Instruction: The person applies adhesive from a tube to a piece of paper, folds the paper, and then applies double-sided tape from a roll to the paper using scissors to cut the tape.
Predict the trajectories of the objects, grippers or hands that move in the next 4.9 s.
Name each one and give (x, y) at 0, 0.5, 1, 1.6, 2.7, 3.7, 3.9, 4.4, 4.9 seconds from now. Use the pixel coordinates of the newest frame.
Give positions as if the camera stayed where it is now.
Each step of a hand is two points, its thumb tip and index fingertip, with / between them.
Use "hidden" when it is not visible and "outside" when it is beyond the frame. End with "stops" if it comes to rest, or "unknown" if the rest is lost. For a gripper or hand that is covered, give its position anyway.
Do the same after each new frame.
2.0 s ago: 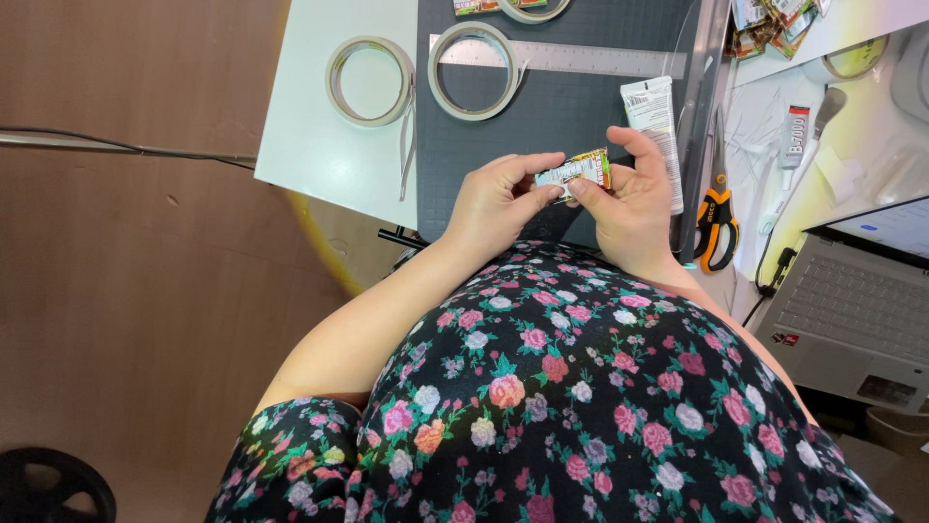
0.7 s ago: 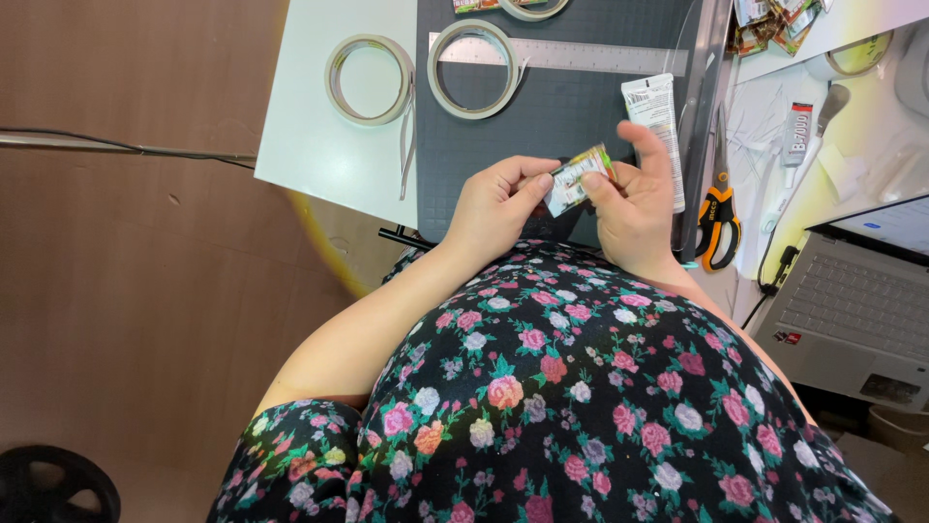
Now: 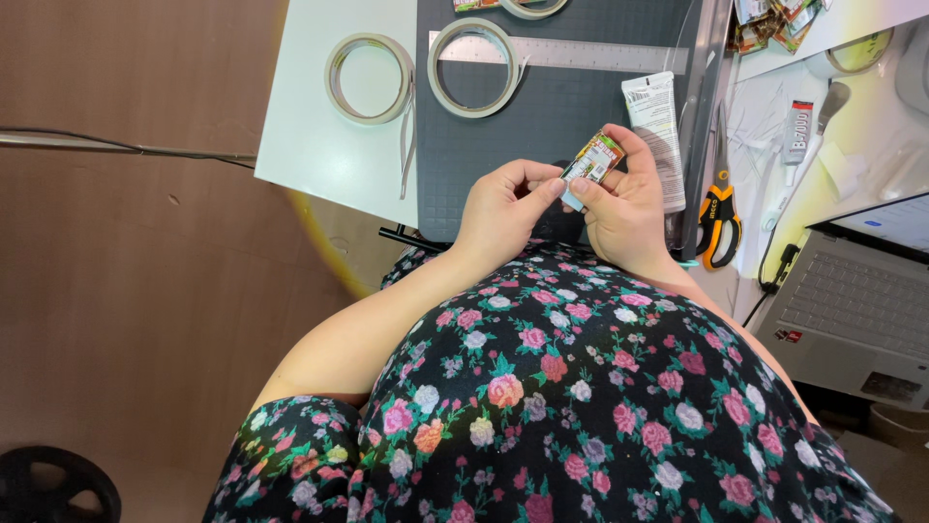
colorful printed paper packet: (591, 169) (587, 160) (586, 157) (584, 172) (588, 180) (562, 181) (538, 175) (534, 168) (530, 171)
left hand: (558, 183)/(562, 175) (550, 178)/(552, 170) (557, 181)/(557, 172) (559, 190)/(557, 176) (587, 237)/(564, 126) (584, 210)/(578, 146) (532, 178)/(528, 124) (532, 209)/(541, 168) (495, 202)/(503, 165)
right hand: (575, 183)/(612, 129) (568, 187)/(608, 126) (567, 190)/(606, 136) (592, 175)/(607, 145) (608, 164)/(596, 173) (576, 181)/(571, 181) (570, 177)/(566, 178) (555, 168)/(578, 155) (552, 173)/(573, 156)

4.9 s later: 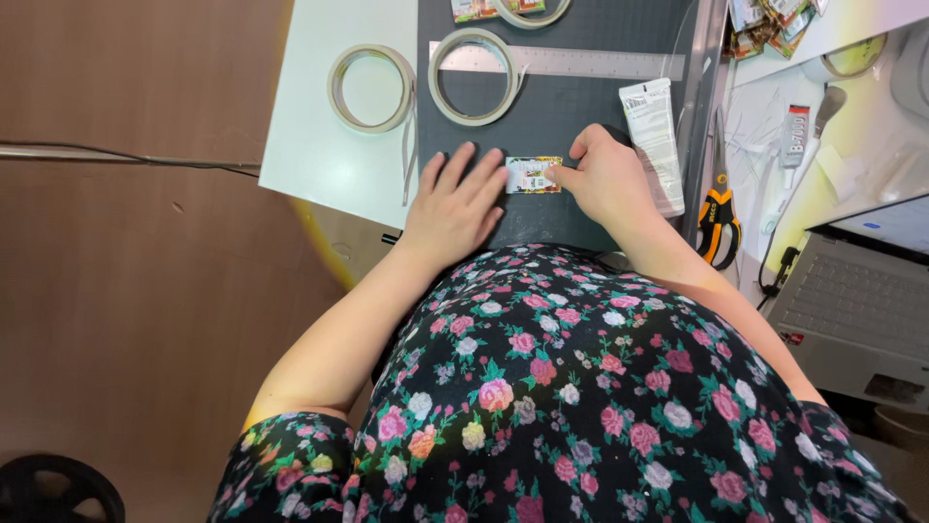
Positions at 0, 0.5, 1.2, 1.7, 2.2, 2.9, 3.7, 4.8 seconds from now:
colorful printed paper packet: (534, 176) (529, 178) (530, 178) (530, 178) (529, 181) (534, 189) (577, 208) (581, 208)
left hand: (499, 206)/(507, 170) (495, 207)/(514, 175) (487, 203)/(505, 172) (485, 206)/(503, 174) (486, 205)/(504, 174) (503, 204)/(510, 177) (575, 197)/(570, 199) (595, 214)/(589, 203)
right hand: (556, 177)/(576, 161) (547, 180)/(560, 154) (548, 174)/(571, 134) (565, 164)/(580, 140) (558, 190)/(570, 152) (541, 220)/(543, 167) (604, 195)/(600, 188) (609, 211)/(602, 240)

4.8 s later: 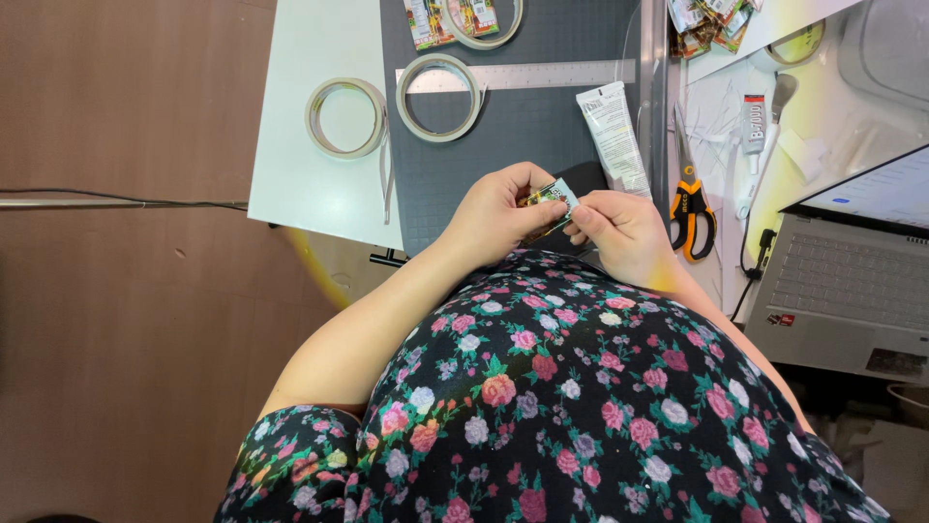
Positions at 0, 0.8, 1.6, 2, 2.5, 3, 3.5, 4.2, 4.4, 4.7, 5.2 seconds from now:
colorful printed paper packet: (549, 205) (550, 226) (544, 205) (545, 189) (532, 175) (537, 178) (541, 178) (542, 189) (546, 189) (550, 200) (550, 174)
orange and black scissors: (690, 190) (689, 189) (745, 154) (603, 219) (595, 227) (596, 227) (598, 228) (683, 160) (716, 175) (692, 192) (681, 196)
left hand: (562, 209)/(556, 200) (559, 218)/(560, 227) (559, 201)/(549, 211) (561, 189)/(555, 192) (542, 170)/(536, 173) (546, 173)/(540, 173) (552, 174)/(546, 175) (541, 165)/(526, 169) (506, 171)/(547, 141) (522, 204)/(558, 140) (543, 198)/(548, 120)
right hand: (575, 205)/(573, 233) (702, 204)/(700, 187) (711, 202)/(764, 160) (626, 281)/(602, 209) (626, 280)/(598, 219) (630, 274)/(601, 218) (619, 273)/(594, 218) (670, 213)/(684, 157) (711, 215)/(726, 177) (684, 229)/(691, 204) (560, 227)/(583, 149)

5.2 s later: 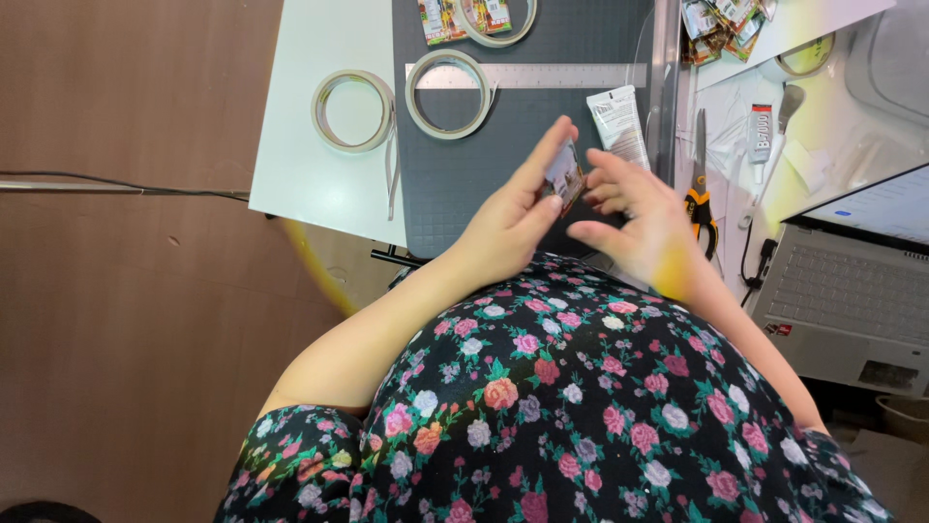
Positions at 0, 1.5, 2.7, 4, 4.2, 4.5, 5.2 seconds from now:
colorful printed paper packet: (563, 176) (712, 55) hidden hidden hidden hidden hidden
colorful printed paper packet: hidden hidden (416, 17) (393, 6) (495, 64) (580, 157) (572, 204)
left hand: (554, 199)/(563, 121) (523, 211)/(533, 160) (409, 20)/(383, 3) (379, 46)/(325, 2) (483, 124)/(444, 66) (569, 205)/(562, 166) (568, 214)/(563, 174)
right hand: (570, 229)/(595, 152) (711, 61)/(698, 77) (611, 186)/(621, 167) (617, 183)/(625, 167) (611, 184)/(623, 164) (558, 219)/(597, 157) (571, 227)/(586, 188)

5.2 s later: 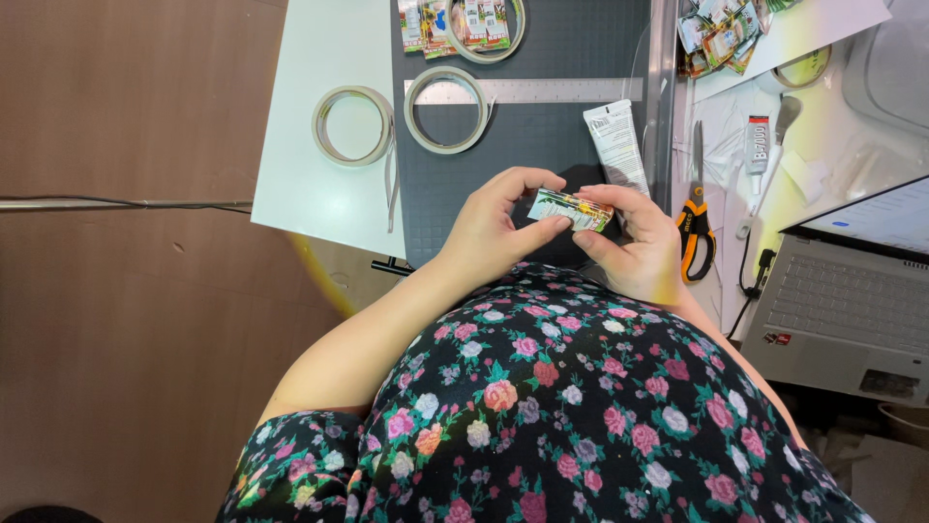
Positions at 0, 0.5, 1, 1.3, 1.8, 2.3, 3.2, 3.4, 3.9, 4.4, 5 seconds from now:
colorful printed paper packet: (570, 211) (572, 214) (573, 222) (576, 224) (577, 224) (576, 226) (582, 225) (588, 224) (605, 231) (613, 239) (602, 231)
left hand: (566, 220)/(561, 182) (568, 223)/(563, 191) (577, 231)/(581, 211) (578, 231)/(583, 217) (580, 231)/(585, 218) (581, 234)/(586, 219) (584, 233)/(587, 210) (576, 228)/(576, 207) (589, 234)/(591, 217) (598, 234)/(602, 226) (594, 227)/(597, 226)
right hand: (570, 234)/(585, 196) (575, 231)/(596, 202) (578, 233)/(596, 210) (582, 231)/(597, 218) (587, 232)/(599, 221) (590, 231)/(599, 223) (589, 230)/(602, 227) (601, 232)/(614, 227) (594, 233)/(605, 226) (599, 235)/(607, 234) (595, 232)/(597, 233)

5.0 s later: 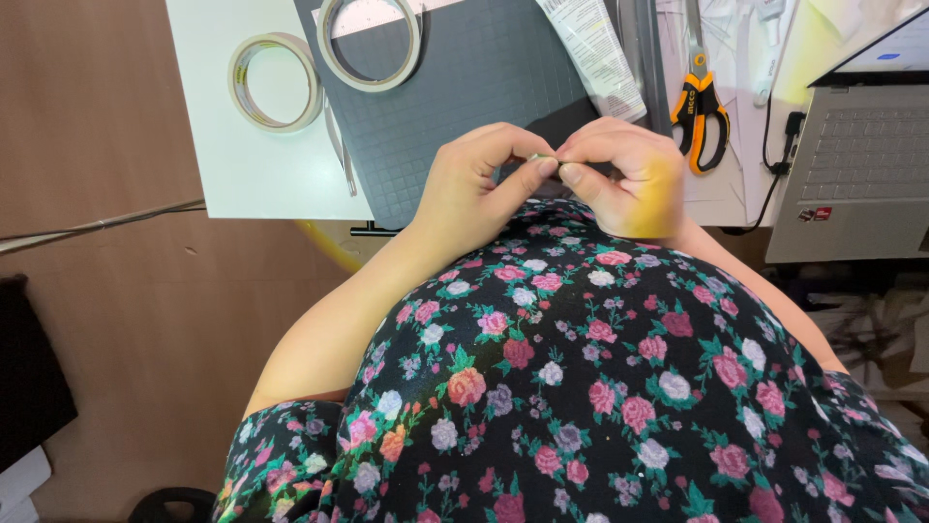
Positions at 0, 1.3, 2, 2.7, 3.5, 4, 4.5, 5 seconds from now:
colorful printed paper packet: (566, 160) (541, 104) (534, 106) (534, 106) (536, 108) (532, 109) (541, 84) (553, 109)
left hand: (552, 159)/(557, 156) (535, 112)/(538, 85) (527, 116)/(526, 57) (525, 113)/(528, 65) (528, 116)/(528, 70) (525, 111)/(528, 73) (560, 109)/(563, 99) (544, 83)/(550, 66)
right hand: (559, 161)/(563, 161) (572, 119)/(557, 101) (551, 107)/(547, 64) (574, 148)/(552, 112) (557, 126)/(545, 75) (579, 169)/(557, 144) (579, 162)/(578, 151) (586, 156)/(592, 130)

